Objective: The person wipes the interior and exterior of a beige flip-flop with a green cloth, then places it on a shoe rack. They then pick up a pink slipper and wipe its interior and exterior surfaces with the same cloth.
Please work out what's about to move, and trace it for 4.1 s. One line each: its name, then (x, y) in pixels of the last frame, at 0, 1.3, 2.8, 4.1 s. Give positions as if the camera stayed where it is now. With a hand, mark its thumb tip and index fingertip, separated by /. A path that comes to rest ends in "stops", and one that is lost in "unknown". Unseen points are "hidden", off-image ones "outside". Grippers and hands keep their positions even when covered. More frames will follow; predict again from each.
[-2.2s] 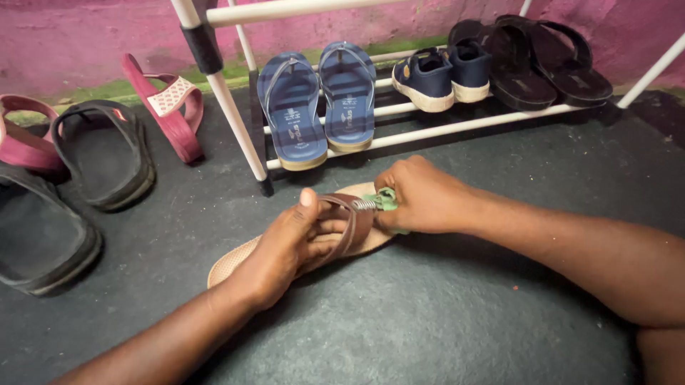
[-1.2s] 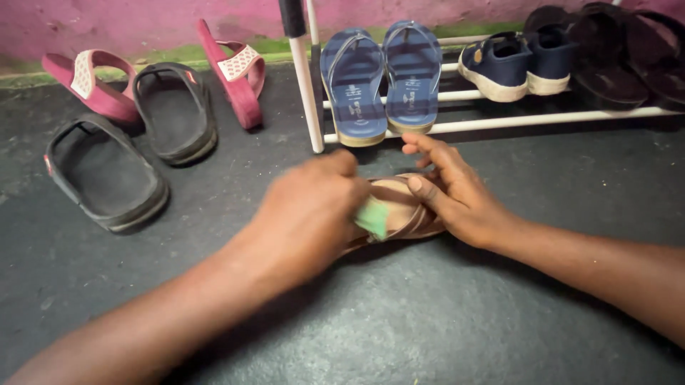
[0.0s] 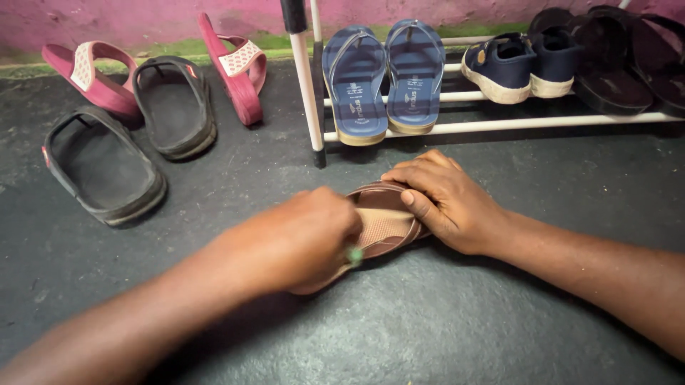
green cloth: (354, 256) (331, 273) (346, 250) (332, 256)
left hand: (343, 254)/(341, 250) (325, 260)/(325, 254) (332, 249)/(333, 249) (320, 254)/(314, 245)

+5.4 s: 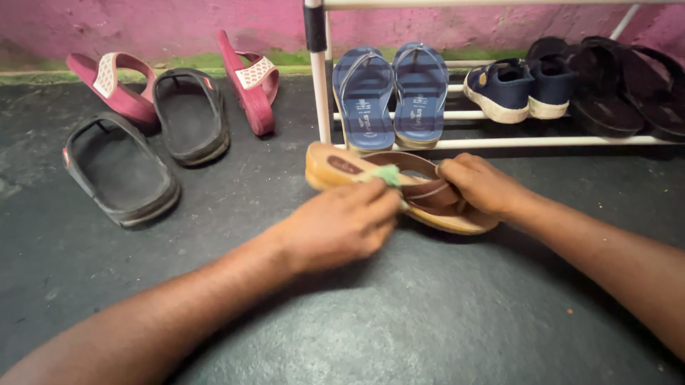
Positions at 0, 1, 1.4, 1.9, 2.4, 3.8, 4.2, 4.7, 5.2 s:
beige flip-flop with brown straps: (405, 192) (396, 247) (401, 265) (420, 255) (505, 142) outside outside outside outside
green cloth: (385, 176) (376, 213) (306, 289) (336, 229) hidden hidden hidden hidden hidden
left hand: (376, 231)/(383, 213) (374, 222)/(385, 215) (316, 285)/(332, 287) (336, 213)/(359, 190) (453, 206)/(441, 171) outside outside (563, 5)/outside (507, 101)/outside
right hand: (441, 170)/(441, 199) (456, 219)/(463, 209) (453, 220)/(464, 208) (482, 233)/(498, 200) (579, 103)/(624, 43) outside outside outside (525, 102)/outside

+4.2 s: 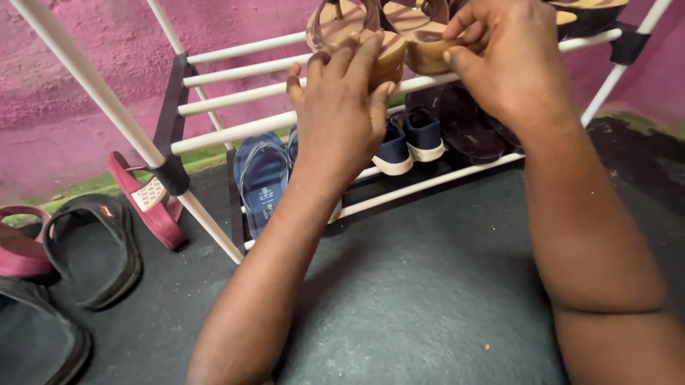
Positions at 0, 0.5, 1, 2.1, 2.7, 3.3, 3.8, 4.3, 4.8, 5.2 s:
beige flip-flop with brown straps: (351, 34) (344, 39) (349, 88) (349, 88) (349, 88) (349, 88) (349, 88) (349, 88) hidden hidden
green cloth: hidden hidden hidden (263, 358) (278, 338) (359, 261) (346, 238) (360, 262) (371, 275) (323, 268)
pink slipper with white patterned strap: (148, 201) (148, 201) (148, 201) (135, 237) (101, 332) (299, 314) (314, 316) (318, 304) (316, 304) (321, 313)
left hand: (388, 88)/(376, 32) (376, 92)/(375, 35) (346, 192)/(298, 101) (128, 229)/(67, 222) (86, 318)/(130, 266) (285, 319)/(290, 278) (297, 330)/(306, 290) (295, 316)/(301, 278) (293, 310)/(300, 277) (295, 314)/(301, 285)
right hand: (453, 51)/(452, 40) (436, 62)/(432, 42) (340, 209)/(327, 118) (138, 314)/(100, 300) (283, 342)/(276, 344) (343, 274)/(346, 256) (343, 243)/(337, 219) (366, 269)/(368, 266) (375, 268)/(363, 263) (355, 267)/(330, 269)

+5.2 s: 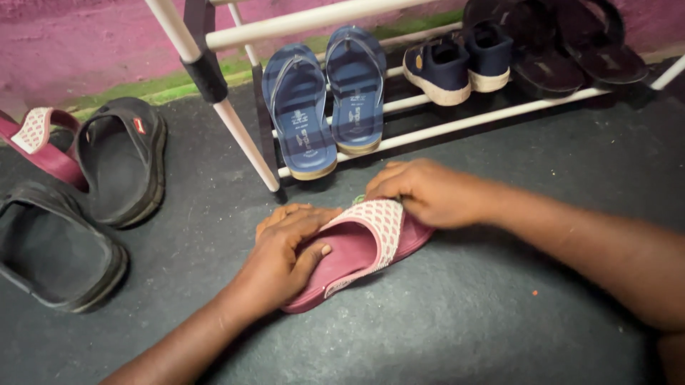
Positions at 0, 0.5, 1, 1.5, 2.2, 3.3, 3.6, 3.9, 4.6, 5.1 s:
green cloth: (361, 200) (419, 254) (343, 266) (343, 256) (314, 280) (322, 274) (351, 247) (327, 269) (354, 246) (351, 245)
pink slipper with white patterned strap: (359, 248) (360, 237) (374, 224) (357, 234) (352, 243) (351, 242) (358, 233) (355, 241) (366, 233) (362, 235)
left hand: (329, 246)/(338, 216) (323, 233)/(300, 181) (340, 252)/(339, 227) (318, 283)/(333, 269) (281, 290)/(297, 275) (292, 291)/(293, 288) (348, 274)/(363, 254) (297, 279)/(301, 275) (346, 268)/(363, 242) (342, 264)/(350, 243)
right hand: (399, 203)/(369, 202) (422, 250)/(404, 240) (359, 284)/(332, 240) (359, 241)/(348, 190) (359, 246)/(348, 189) (361, 245)/(348, 191) (360, 247)/(347, 192) (361, 244)/(349, 190) (362, 246)/(349, 191) (362, 250)/(349, 193)

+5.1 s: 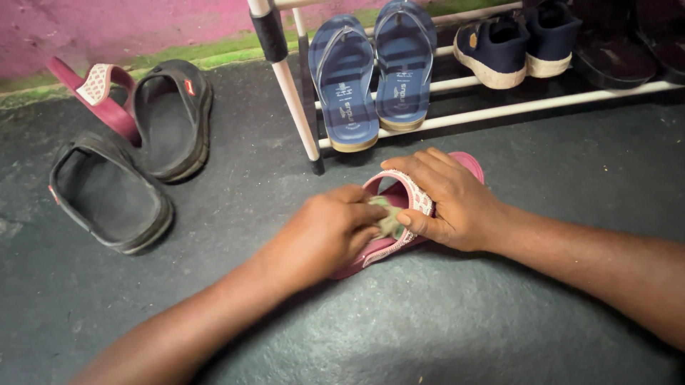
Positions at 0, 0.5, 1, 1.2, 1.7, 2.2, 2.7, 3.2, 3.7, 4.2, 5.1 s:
green cloth: (385, 217) (357, 252) (352, 257) (352, 263) (359, 243) (385, 240) (381, 234) (375, 270) (449, 178) (404, 225) (435, 168)
pink slipper with white patterned strap: (398, 209) (392, 211) (391, 215) (392, 213) (393, 213) (398, 208) (400, 207) (392, 210) (403, 216) (389, 224) (415, 262)
left hand: (376, 233)/(385, 215) (337, 269)/(347, 259) (322, 253)/(331, 250) (329, 252)/(344, 244) (329, 257)/(337, 255) (364, 256)/(372, 252) (368, 243)/(397, 222) (366, 269)/(373, 258) (399, 232)/(396, 202) (368, 191)/(399, 216) (381, 270)/(407, 267)
right hand: (397, 222)/(389, 166) (398, 221)/(390, 165) (397, 220)/(389, 164) (398, 221)/(390, 165) (399, 220)/(389, 164) (399, 224)/(391, 167) (400, 224)/(390, 165) (407, 230)/(415, 147) (453, 175)/(451, 162) (415, 220)/(388, 206) (429, 165)/(433, 163)

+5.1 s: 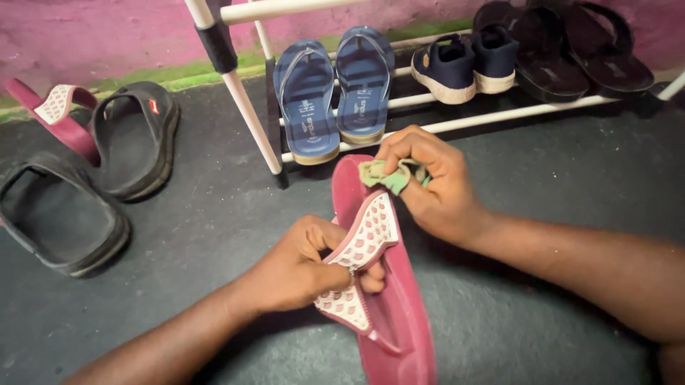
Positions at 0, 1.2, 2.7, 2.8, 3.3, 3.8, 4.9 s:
green cloth: (392, 174) (376, 180) (366, 182) (349, 214) (354, 241) (344, 321) (373, 196)
pink slipper with white patterned strap: (380, 267) (353, 274) (341, 280) (340, 278) (341, 280) (348, 274) (344, 272)
left hand: (347, 278)/(372, 273) (315, 277)/(324, 274) (307, 283)/(315, 277) (306, 283)/(317, 277) (304, 281)/(316, 278) (311, 282)/(321, 280) (305, 281)/(316, 275)
right hand: (387, 173)/(389, 171) (387, 176)/(367, 167) (389, 186)/(369, 178) (380, 231)/(364, 225) (378, 250)/(362, 241) (393, 343)/(363, 337) (393, 192)/(370, 187)

